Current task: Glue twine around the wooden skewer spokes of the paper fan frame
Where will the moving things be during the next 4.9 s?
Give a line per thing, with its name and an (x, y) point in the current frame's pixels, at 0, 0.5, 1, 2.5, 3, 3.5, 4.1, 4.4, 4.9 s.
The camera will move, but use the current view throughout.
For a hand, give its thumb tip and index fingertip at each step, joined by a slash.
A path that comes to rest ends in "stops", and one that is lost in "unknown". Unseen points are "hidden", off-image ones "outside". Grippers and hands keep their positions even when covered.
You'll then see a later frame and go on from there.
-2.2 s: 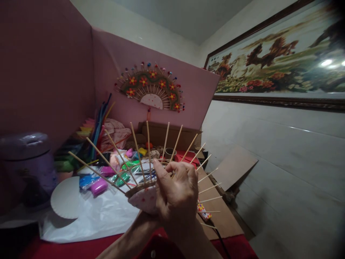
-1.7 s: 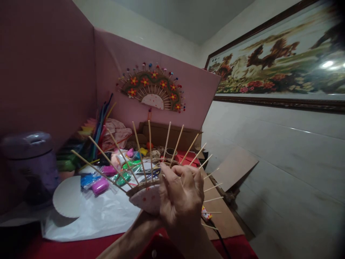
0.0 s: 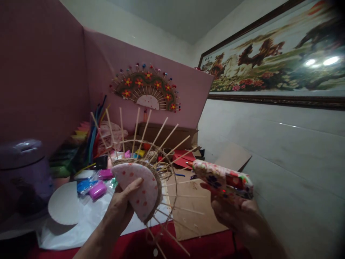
polka-dot paper fan frame with skewers and twine: (141, 187) (155, 190) (163, 198) (165, 200) (167, 202) (169, 206) stops
floral-patterned hot glue gun: (224, 179) (190, 167) (186, 173) (185, 169) (185, 167) (186, 165) (186, 165) (188, 166) (190, 166)
left hand: (143, 178)/(140, 173) (153, 184)/(154, 178) (167, 203)/(164, 186) (169, 206)/(167, 188) (170, 206)/(167, 189) (172, 208)/(170, 192) (172, 208)/(171, 195) stops
right hand: (215, 198)/(211, 195) (179, 185)/(189, 193) (180, 196)/(185, 196) (174, 187)/(183, 197) (173, 185)/(180, 192) (176, 180)/(180, 179) (177, 179)/(183, 182) (179, 180)/(189, 185) (181, 180)/(190, 187)

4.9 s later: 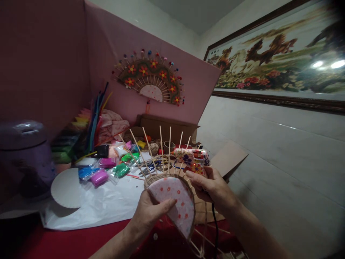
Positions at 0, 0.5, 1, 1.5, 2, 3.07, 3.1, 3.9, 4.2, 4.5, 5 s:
polka-dot paper fan frame with skewers and twine: (174, 196) (174, 197) (174, 197) (175, 198) (174, 198) (174, 198) (174, 198) (160, 187) (160, 187) (164, 193) (170, 197)
floral-patterned hot glue gun: (194, 158) (194, 159) (195, 161) (196, 161) (196, 162) (200, 162) (200, 162) (236, 159) (197, 179) (194, 185) (194, 185)
left hand: (175, 198)/(174, 187) (175, 199)/(175, 189) (176, 199)/(175, 188) (176, 199)/(176, 189) (176, 200)/(176, 190) (177, 200)/(176, 191) (177, 200)/(176, 191) (157, 179)/(155, 176) (156, 179)/(154, 177) (160, 186)/(159, 181) (167, 195)/(164, 186)
right hand: (186, 171)/(193, 178) (187, 171)/(193, 179) (186, 172)/(194, 180) (187, 173)/(193, 181) (187, 173)/(190, 179) (190, 173)/(195, 181) (190, 173)/(195, 181) (226, 164)/(223, 166) (200, 183)/(197, 184) (210, 168)/(208, 170) (174, 157)/(174, 156)

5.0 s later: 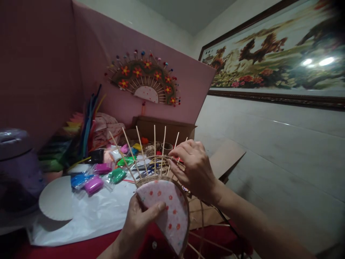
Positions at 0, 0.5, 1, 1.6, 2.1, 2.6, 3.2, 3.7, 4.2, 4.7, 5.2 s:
left hand: (164, 201)/(161, 192) (165, 203)/(162, 192) (165, 203)/(163, 192) (165, 202)/(164, 191) (166, 201)/(166, 192) (166, 202)/(166, 192) (166, 202)/(165, 191) (169, 203)/(170, 191) stops

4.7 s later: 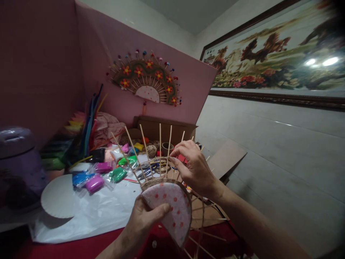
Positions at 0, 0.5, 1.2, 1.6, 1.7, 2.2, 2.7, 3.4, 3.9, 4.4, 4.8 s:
polka-dot paper fan frame with skewers and twine: (171, 204) (172, 203) (172, 203) (172, 204) (172, 206) (172, 211) (173, 212) (174, 213) (174, 213) (174, 212) (173, 208)
left hand: (170, 203)/(171, 190) (170, 203)/(171, 190) (171, 202)/(172, 191) (169, 202)/(169, 190) (169, 202)/(169, 191) (170, 205)/(169, 195) (171, 204)/(169, 194) (173, 205)/(172, 197) (173, 207)/(172, 199) (174, 205)/(174, 195) (177, 206)/(176, 195)
right hand: (172, 157)/(172, 160) (172, 158)/(172, 160) (171, 157)/(171, 159) (171, 158)/(168, 159) (166, 165)/(160, 163) (152, 171)/(142, 164) (155, 171)/(143, 164) (154, 168)/(148, 167) (157, 169)/(146, 165) (159, 169)/(150, 165) (164, 165)/(159, 161)

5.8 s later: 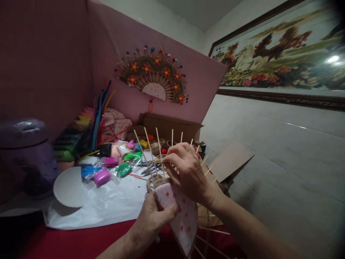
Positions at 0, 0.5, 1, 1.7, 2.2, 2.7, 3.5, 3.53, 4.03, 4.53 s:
polka-dot paper fan frame with skewers and twine: (179, 207) (179, 207) (179, 208) (180, 208) (180, 210) (180, 211) (180, 211) (180, 211) (177, 204) (173, 198)
left hand: (182, 204)/(181, 194) (182, 204)/(182, 193) (182, 204)/(181, 194) (182, 205)/(181, 197) (180, 205)/(180, 197) (181, 209)/(181, 204) (183, 209)/(182, 203) (183, 209)/(182, 203) (177, 197)/(176, 188) (170, 191)/(169, 187)
right hand: (167, 162)/(165, 164) (169, 163)/(164, 161) (170, 164)/(165, 165) (173, 165)/(166, 162) (170, 169)/(160, 166) (163, 166)/(161, 166) (164, 164)/(161, 167) (164, 164)/(161, 167) (171, 167)/(173, 171) (197, 165)/(196, 169)

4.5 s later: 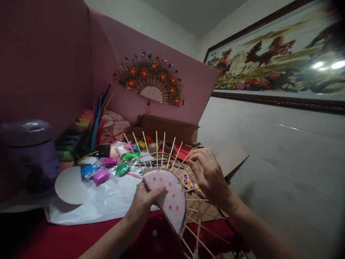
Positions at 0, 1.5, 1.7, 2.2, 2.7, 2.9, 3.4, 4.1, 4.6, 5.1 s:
polka-dot paper fan frame with skewers and twine: (169, 193) (164, 190) (164, 192) (172, 199) (174, 202) stops
floral-patterned hot glue gun: (190, 184) (197, 171) (217, 159) (202, 159) (189, 160) stops
left hand: (166, 186)/(165, 183) (161, 181)/(159, 179) (162, 183)/(159, 181) (170, 195)/(167, 189) (173, 199)/(170, 193) (173, 199)/(170, 193) stops
right hand: (190, 161)/(190, 165) (199, 171)/(199, 175) (213, 161)/(213, 167) (193, 173)/(201, 180) (184, 169)/(193, 180) (183, 170)/(192, 180) (183, 170)/(195, 181) (183, 170)/(195, 180) (182, 170)/(194, 180) (182, 171)/(189, 182)

